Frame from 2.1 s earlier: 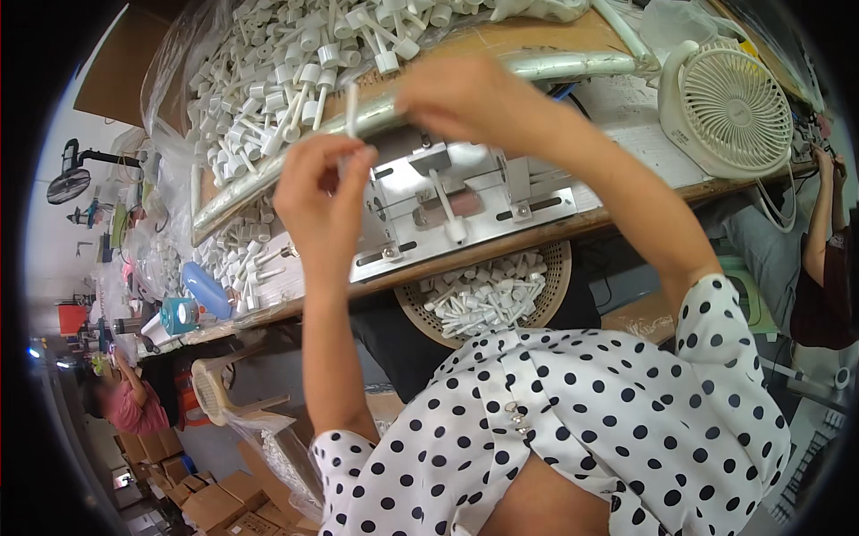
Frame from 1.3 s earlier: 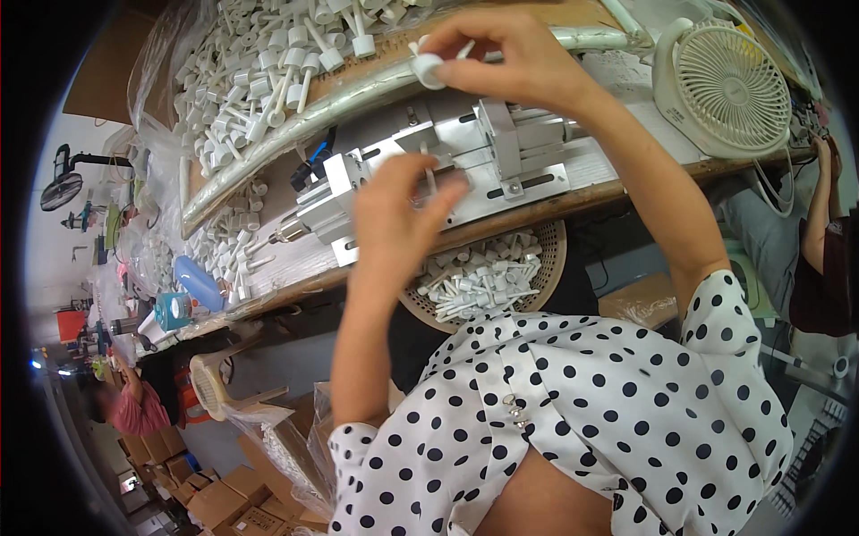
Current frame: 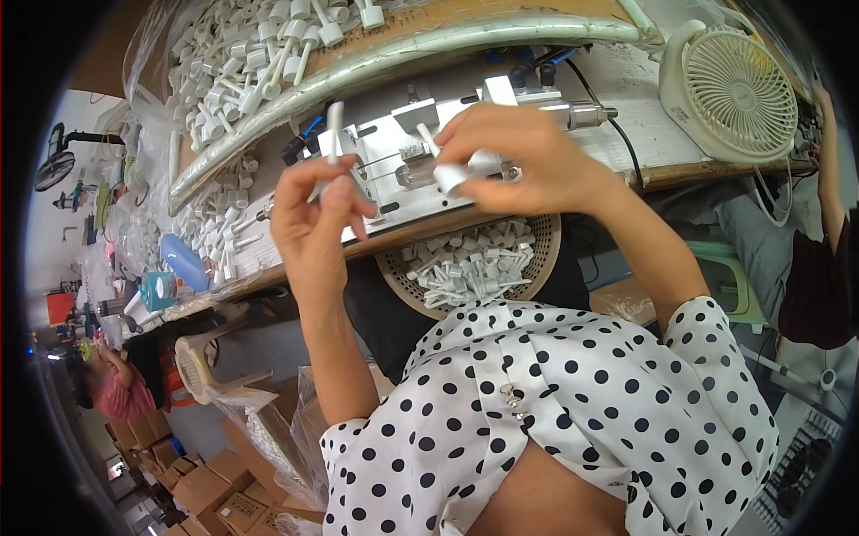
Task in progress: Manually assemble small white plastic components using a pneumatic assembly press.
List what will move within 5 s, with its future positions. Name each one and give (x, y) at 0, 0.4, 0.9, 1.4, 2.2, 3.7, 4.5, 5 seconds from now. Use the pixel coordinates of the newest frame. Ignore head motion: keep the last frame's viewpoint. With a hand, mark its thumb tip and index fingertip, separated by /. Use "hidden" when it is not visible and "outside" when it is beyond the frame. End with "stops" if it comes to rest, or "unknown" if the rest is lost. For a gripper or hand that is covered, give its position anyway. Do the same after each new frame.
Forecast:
white plastic pump part: (446, 167) (421, 142) hidden hidden hidden hidden hidden hidden
white plastic pump part: (333, 141) (357, 207) (422, 137) (436, 183) hidden hidden hidden hidden
white plastic pump part: hidden hidden (358, 18) (463, 145) (430, 188) hidden hidden hidden
white plastic pump part: hidden hidden hidden hidden hidden (308, 10) (400, 181) (425, 137)
left hand: (352, 181)/(344, 163) (362, 229)/(356, 203) (450, 193)/(438, 173) (419, 123)/(403, 102) (325, 62)/(311, 54) (326, 16)/(288, 27) (417, 180)/(402, 152) (453, 191)/(443, 163)
right hand: (472, 176)/(450, 156) (446, 192)/(446, 182) (369, 22)/(375, 16) (476, 164)/(462, 132) (376, 82)/(372, 57) (438, 201)/(441, 182) outside outside

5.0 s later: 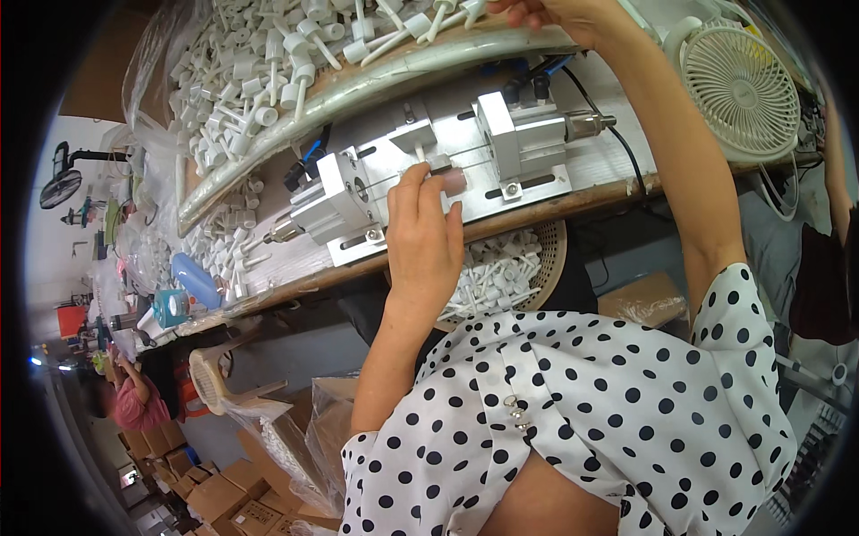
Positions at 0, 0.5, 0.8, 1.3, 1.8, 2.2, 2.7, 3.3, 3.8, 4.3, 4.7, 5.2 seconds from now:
white plastic pump part: (421, 154) (442, 217) hidden hidden hidden hidden hidden hidden hidden hidden hidden hidden
white plastic pump part: hidden (474, 171) (422, 154) (470, 243) hidden hidden hidden hidden hidden hidden hidden hidden
white plastic pump part: hidden hidden (346, 44) (297, 63) (290, 69) (283, 97) (317, 176) (387, 243) (381, 256) (392, 256) (380, 253) (418, 161)
white plastic pump part: hidden hidden hidden (441, 10) (470, 159) (418, 166) (420, 153) (448, 228) hidden hidden hidden hidden
white plastic pump part: hidden hidden hidden hidden hidden hidden (317, 106) (406, 166) (421, 162) (432, 190) (420, 148) hidden
left hand: (454, 205)/(443, 178) (364, 62)/(368, 40) (353, 43)/(357, 27) (289, 55)/(294, 58) (283, 56)/(300, 52) (270, 85)/(282, 73) (314, 161)/(320, 147) (405, 232)/(406, 219) (399, 257)/(397, 239) (410, 259)/(407, 241) (411, 260)/(388, 241) (458, 209)/(447, 187)
right hand: outside/(490, 1) (471, 185)/(472, 153) (443, 219)/(441, 195) (469, 10)/(455, 4) (454, 160)/(474, 143) (459, 208)/(450, 196) (441, 221)/(440, 195) (402, 172)/(410, 166) (455, 201)/(434, 191) (448, 205)/(440, 184) (442, 198)/(435, 179) (469, 14)/(463, 6)

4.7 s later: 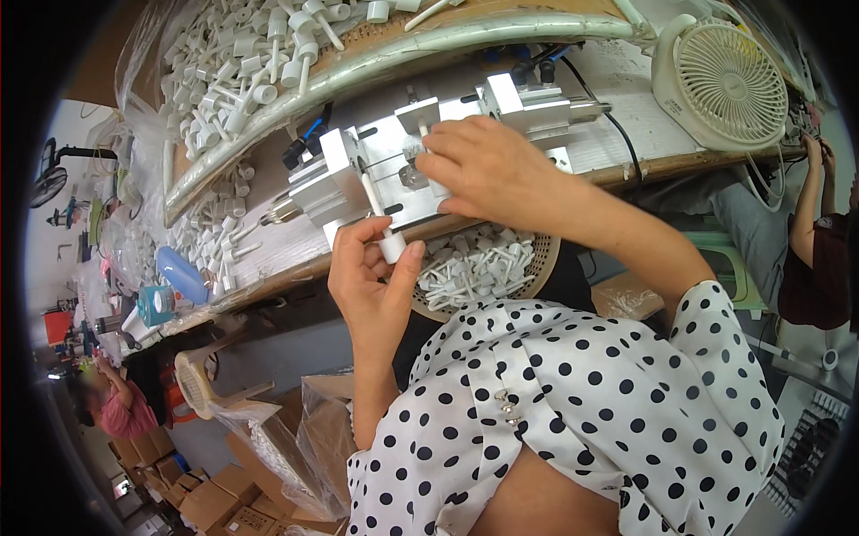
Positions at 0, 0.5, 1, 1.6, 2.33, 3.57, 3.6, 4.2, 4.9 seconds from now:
white plastic pump part: (387, 233) (428, 139) (444, 176) hidden hidden hidden hidden hidden hidden
white plastic pump part: hidden outside (500, 160) hidden hidden hidden hidden hidden hidden
white plastic pump part: hidden hidden hidden hidden (330, 23) (427, 133) (432, 130) hidden hidden
white plastic pump part: hidden hidden hidden hidden hidden (457, 93) (471, 111) (422, 139) hidden
white plastic pump part: hidden hidden hidden hidden hidden hidden hidden (314, 87) (423, 136)
left hand: (414, 244)/(390, 224) (461, 192)/(451, 170) (387, 103)/(371, 90) (284, 71)/(284, 62) (333, 24)/(316, 18) (458, 182)/(451, 156) (447, 162)/(433, 135) (326, 94)/(312, 83) (441, 201)/(447, 171)
right hand: (446, 181)/(440, 160) (476, 3)/outside (490, 189)/(497, 142) (427, 182)/(427, 150) (453, 183)/(462, 145) (465, 115)/(464, 87) (473, 133)/(467, 102) (447, 195)/(443, 176) (391, 1)/outside

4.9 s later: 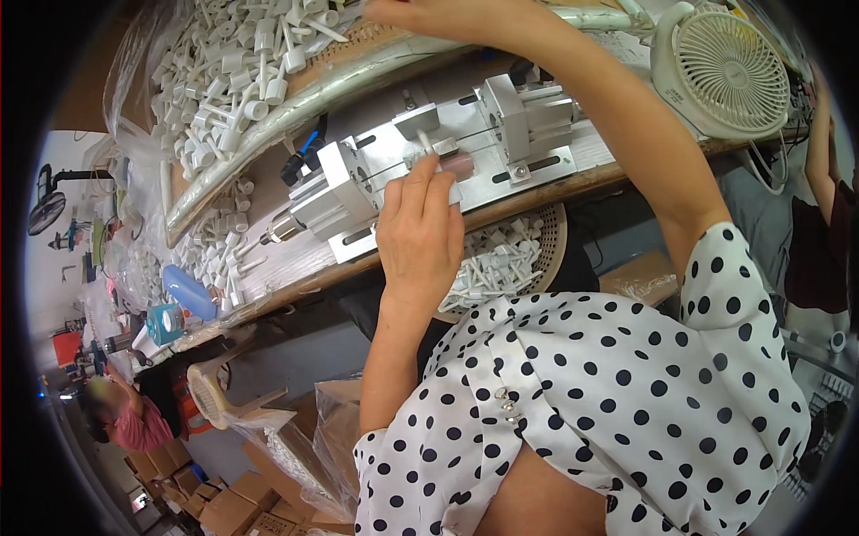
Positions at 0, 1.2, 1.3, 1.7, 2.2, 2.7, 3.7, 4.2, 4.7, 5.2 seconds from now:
white plastic pump part: hidden (421, 142) (447, 184) hidden hidden hidden hidden hidden hidden hidden
white plastic pump part: hidden (281, 100) (333, 119) (432, 138) (449, 192) hidden hidden hidden hidden hidden
white plastic pump part: hidden hidden hidden hidden (420, 20) outside (447, 185) hidden hidden hidden
white plastic pump part: hidden hidden hidden hidden hidden outside (417, 202) (423, 144) hidden hidden
white plastic pump part: hidden hidden hidden hidden hidden hidden hidden (442, 12) (423, 135) (459, 198)
white plastic pump part: hidden hidden hidden hidden hidden hidden hidden hidden (282, 68) (303, 118)
left hand: (448, 207)/(452, 177) (307, 88)/(296, 81) (350, 126)/(336, 116) (458, 190)/(449, 172) (379, 106)/(384, 83) (317, 25)/(324, 13) (432, 216)/(411, 178) (464, 198)/(452, 169) (282, 69)/(277, 61) (327, 132)/(323, 108)
right hand: (384, 3)/outside (441, 180)/(440, 162) (404, 97)/(402, 75) outside (423, 30)/(418, 7) outside outside (424, 28)/(440, 10) (449, 217)/(448, 186) (405, 34)/(409, 16)

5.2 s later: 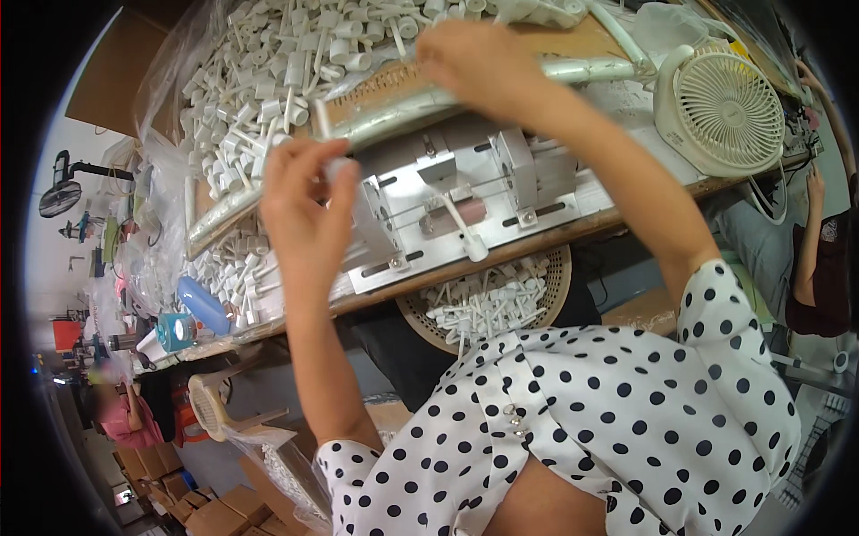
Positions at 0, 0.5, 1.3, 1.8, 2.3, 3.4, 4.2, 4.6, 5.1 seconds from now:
white plastic pump part: (330, 154) (449, 177) hidden hidden hidden hidden hidden hidden hidden
white plastic pump part: hidden hidden (442, 180) (464, 265) hidden hidden hidden hidden hidden
white plastic pump part: hidden hidden (261, 139) (280, 168) (288, 173) (377, 192) (445, 186) (451, 220) hidden
white plastic pump part: hidden hidden hidden hidden hidden hidden (417, 59) (480, 70) (505, 153)
left hand: (352, 169)/(349, 146) (472, 225)/(468, 204) (271, 142)/(261, 133) (285, 166)/(278, 158) (295, 166)/(286, 157) (396, 209)/(376, 171) (474, 232)/(462, 211) (469, 231)/(457, 202) (455, 186)/(436, 157)
right hand: (425, 78)/(429, 60) (445, 24)/(443, 16) (467, 229)/(470, 224) (370, 20)/(366, 1) (350, 3)/outside (404, 53)/(407, 42) (430, 68)/(422, 46) (488, 91)/(478, 62) (506, 175)/(501, 145)

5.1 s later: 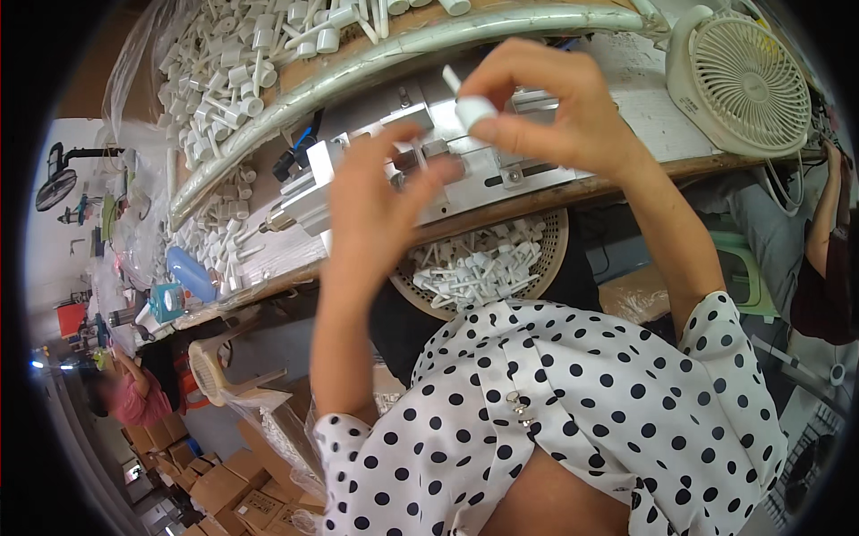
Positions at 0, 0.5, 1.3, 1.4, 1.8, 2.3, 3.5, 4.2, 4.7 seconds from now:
white plastic pump part: (471, 109) (413, 146) hidden hidden hidden hidden hidden hidden hidden
white plastic pump part: hidden (304, 11) (410, 149) (414, 142) (458, 247) hidden hidden hidden hidden
white plastic pump part: hidden hidden (443, 40) (462, 85) (409, 146) (412, 196) hidden hidden hidden
white plastic pump part: hidden hidden hidden hidden hidden hidden (411, 144) (443, 245) hidden
white plastic pump part: hidden hidden hidden hidden hidden hidden hidden (412, 168) (418, 139)
white plastic pump part: hidden hidden hidden hidden hidden hidden hidden (416, 4) (492, 116)
left hand: (424, 148)/(403, 117) (330, 11)/(306, 7) (432, 209)/(433, 173) (436, 200)/(431, 158) (340, 32)/(337, 20) (418, 199)/(396, 184) (343, 24)/(356, 8) (427, 198)/(415, 183) (443, 179)/(431, 150)
right hand: (472, 134)/(468, 100) (437, 204)/(443, 189) (456, 52)/(456, 41) (480, 108)/(464, 77) (444, 202)/(439, 191) (401, 12)/outside (442, 213)/(437, 191) (438, 0)/outside (487, 150)/(487, 104)

